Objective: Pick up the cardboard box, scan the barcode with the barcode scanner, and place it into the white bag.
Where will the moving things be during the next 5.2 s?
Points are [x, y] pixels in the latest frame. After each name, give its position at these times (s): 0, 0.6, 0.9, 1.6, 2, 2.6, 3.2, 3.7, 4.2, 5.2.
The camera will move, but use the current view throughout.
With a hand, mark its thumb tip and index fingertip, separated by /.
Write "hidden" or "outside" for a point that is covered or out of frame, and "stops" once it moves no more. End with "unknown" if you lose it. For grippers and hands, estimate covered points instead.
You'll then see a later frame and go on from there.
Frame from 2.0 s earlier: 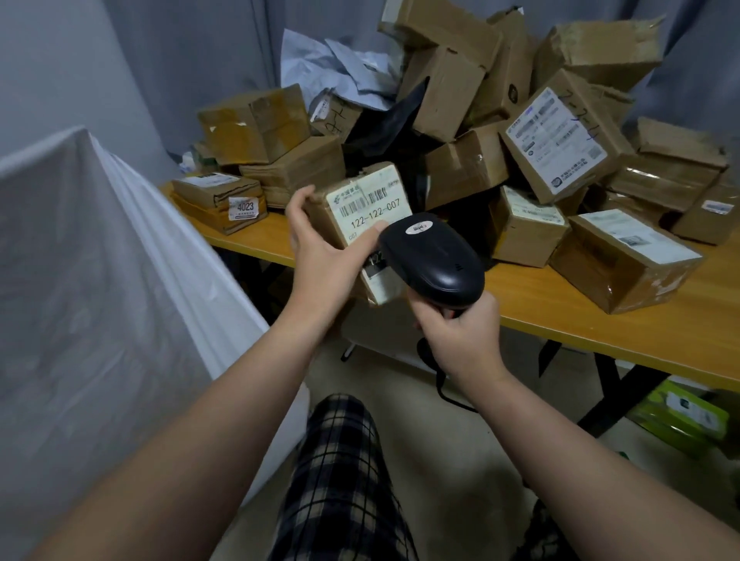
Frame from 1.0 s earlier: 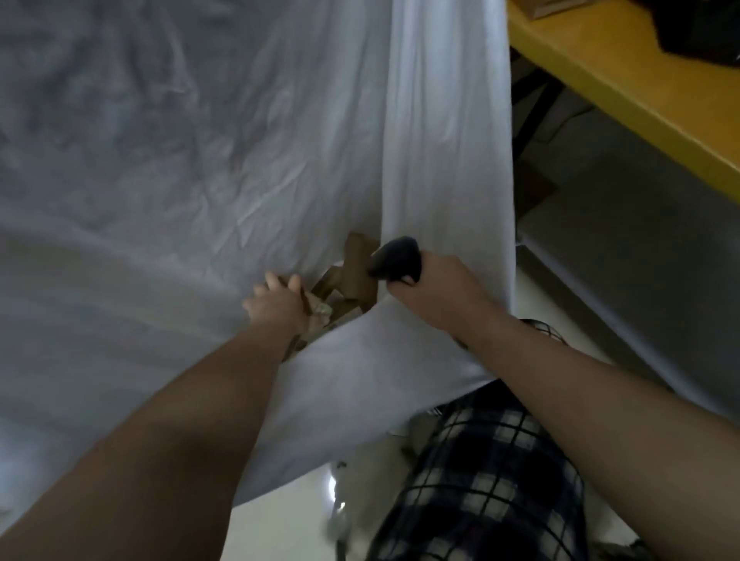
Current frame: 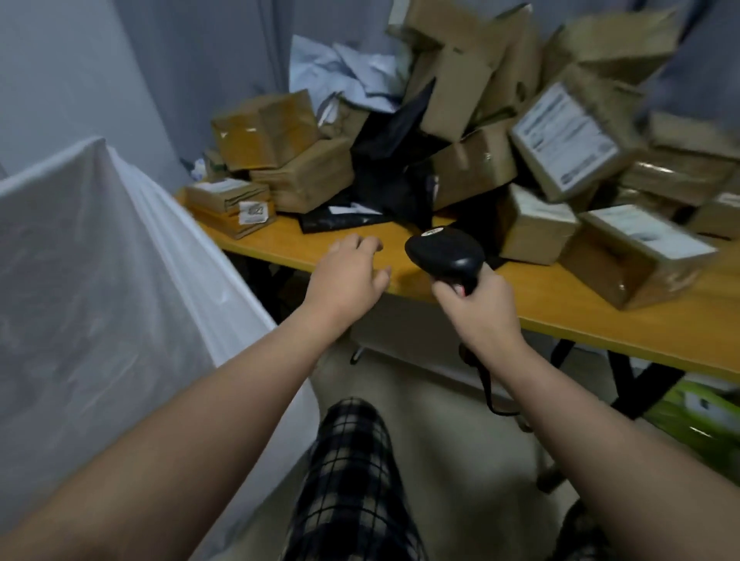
black barcode scanner: [447, 258] [701, 108] [650, 107] [692, 121] [588, 203] [513, 239] [502, 226] [489, 237] [495, 246] [206, 322]
cardboard box with white label and handwriting: [575, 133] [614, 97] [597, 103] [622, 101] [537, 170] [444, 210] [440, 205] [422, 210] [424, 213] [113, 333]
left hand: [389, 263]/[377, 240] [560, 138]/[524, 104] [554, 127]/[531, 95] [569, 106]/[572, 63] [494, 173]/[496, 116] [442, 228]/[406, 153] [437, 230]/[384, 160] [427, 225]/[361, 162] [430, 227]/[359, 162] [130, 328]/[52, 321]
right hand: [434, 281]/[446, 284] [641, 115]/[648, 119] [593, 131]/[615, 128] [629, 148]/[641, 137] [534, 224]/[544, 210] [475, 251]/[478, 245] [479, 246]/[489, 252] [465, 256]/[468, 266] [471, 266]/[477, 278] [198, 341]/[214, 344]

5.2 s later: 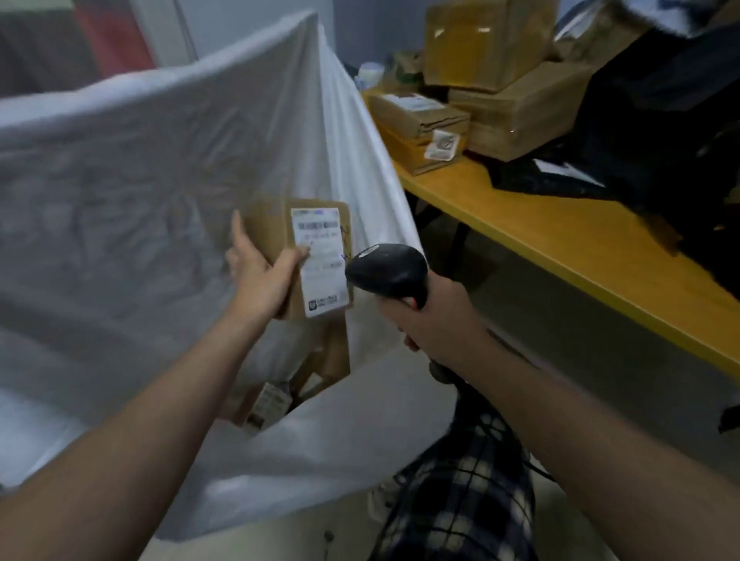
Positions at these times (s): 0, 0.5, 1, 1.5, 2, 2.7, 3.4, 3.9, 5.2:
black barcode scanner: [390, 273] [340, 315] [356, 302] [619, 260] outside outside outside outside outside
cardboard box with white label and handwriting: [301, 258] [297, 331] [308, 355] hidden hidden hidden hidden hidden hidden
left hand: [302, 247]/[234, 215] [310, 344]/[281, 311] [319, 321]/[305, 294] [500, 249]/[477, 199] outside outside outside outside outside/[695, 173]
right hand: [377, 292]/[393, 302] [338, 330]/[352, 334] [355, 320]/[366, 323] [602, 296]/[617, 297] outside outside outside outside outside

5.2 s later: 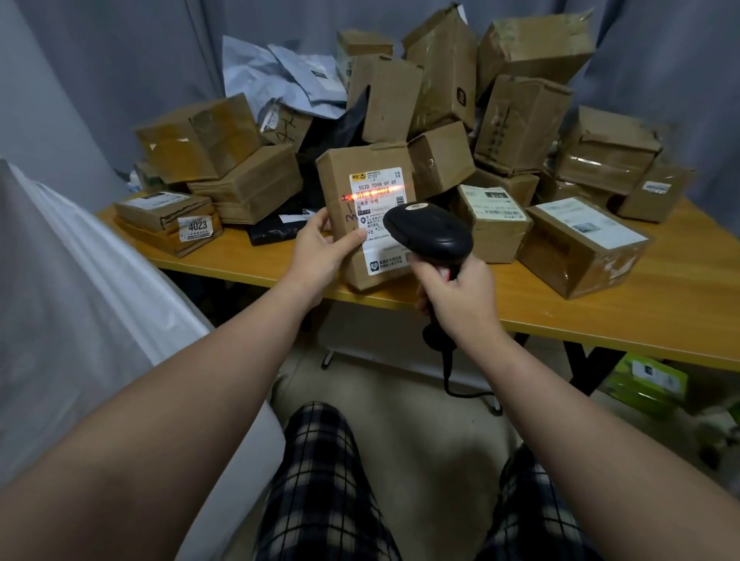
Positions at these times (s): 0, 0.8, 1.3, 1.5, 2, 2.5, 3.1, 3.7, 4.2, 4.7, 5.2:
black barcode scanner: [430, 237] [438, 251] [428, 239] [404, 233] [145, 349] [145, 429] [142, 389] [395, 221] [573, 202] [601, 207] [544, 223]
flat cardboard box with yellow-marked label: [369, 214] [366, 216] [361, 218] [340, 214] [52, 375] [110, 461] [73, 499] stops
small taped box with pale green label: [491, 222] [491, 222] [491, 222] [491, 222] [491, 222] [491, 222] [491, 222] [491, 222] [491, 222] [500, 221] [451, 253]
left hand: [363, 231]/[337, 205] [362, 232]/[338, 208] [359, 235]/[331, 209] [339, 235]/[309, 206] [54, 409]/[5, 402] [112, 478]/[82, 461] [114, 441]/[95, 424] [329, 255]/[312, 217] [498, 226]/[472, 190] [542, 217]/[491, 185] [447, 261]/[444, 228]
right hand: [411, 258]/[415, 265] [417, 269]/[425, 286] [407, 257]/[415, 269] [384, 254]/[391, 263] [139, 373]/[158, 378] [142, 442]/[162, 437] [148, 406]/[162, 408] [386, 242]/[401, 251] [553, 220]/[564, 233] [581, 221]/[586, 231] [528, 239]/[535, 239]

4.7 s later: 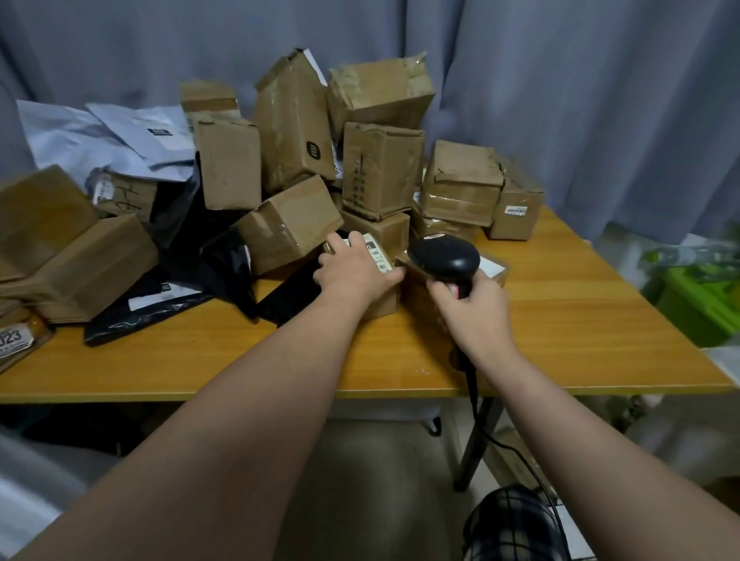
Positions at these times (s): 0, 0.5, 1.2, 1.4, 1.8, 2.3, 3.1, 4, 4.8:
black barcode scanner: [445, 261] [393, 287] [324, 319] [330, 323] [297, 362] [316, 379] [300, 372] outside outside
small taped box with pale green label: [370, 273] [312, 328] [262, 337] [253, 323] [234, 330] [233, 330] [225, 330] outside hidden
left hand: [406, 267]/[354, 237] [300, 345]/[296, 305] [256, 337]/[216, 305] [248, 350]/[196, 283] [232, 355]/[185, 289] [230, 355]/[178, 288] [226, 360]/[162, 296] outside outside
right hand: [429, 278]/[438, 286] [380, 306]/[389, 304] [300, 354]/[313, 318] [302, 351]/[315, 319] [272, 388]/[285, 394] [294, 406]/[298, 412] [280, 397]/[288, 412] outside outside

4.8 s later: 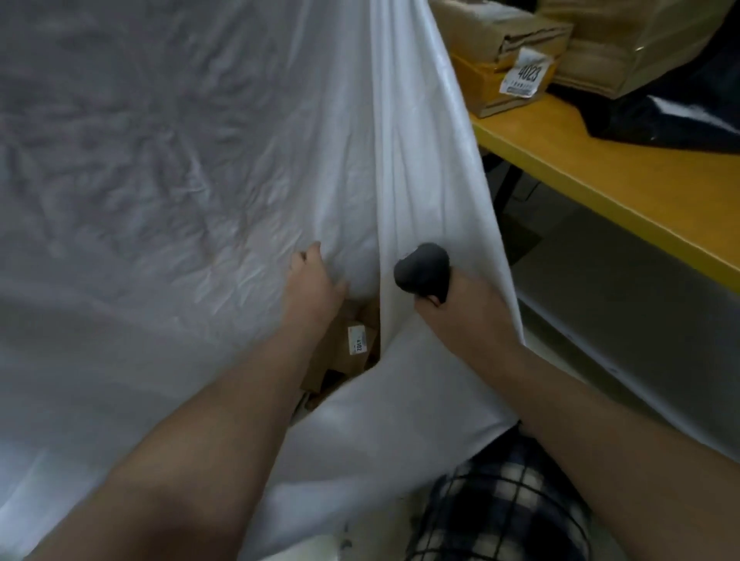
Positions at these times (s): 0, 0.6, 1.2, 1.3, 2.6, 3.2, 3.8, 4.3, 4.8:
black barcode scanner: [423, 272] outside hidden hidden outside outside hidden outside [410, 256]
brown taped box with wide white label: outside outside outside outside outside outside outside [564, 237] [328, 277]
left hand: [348, 278]/[316, 241] outside outside outside outside outside outside [594, 215]/[504, 131] [332, 275]/[281, 236]
right hand: [419, 293]/[431, 305] outside unknown

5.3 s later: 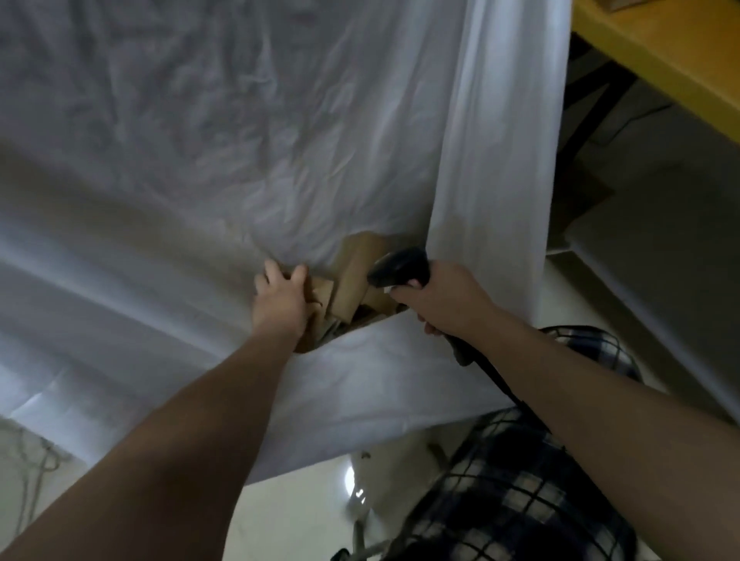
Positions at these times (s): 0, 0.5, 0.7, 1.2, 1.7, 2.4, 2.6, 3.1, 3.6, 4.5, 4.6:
black barcode scanner: [401, 270] [488, 236] outside hidden hidden hidden hidden hidden hidden hidden hidden
left hand: [315, 302]/[299, 273] [398, 239]/[396, 214] [572, 208]/[573, 160] outside unknown
right hand: [391, 287]/[407, 297] [475, 257]/[496, 277] [702, 263]/[729, 290] unknown

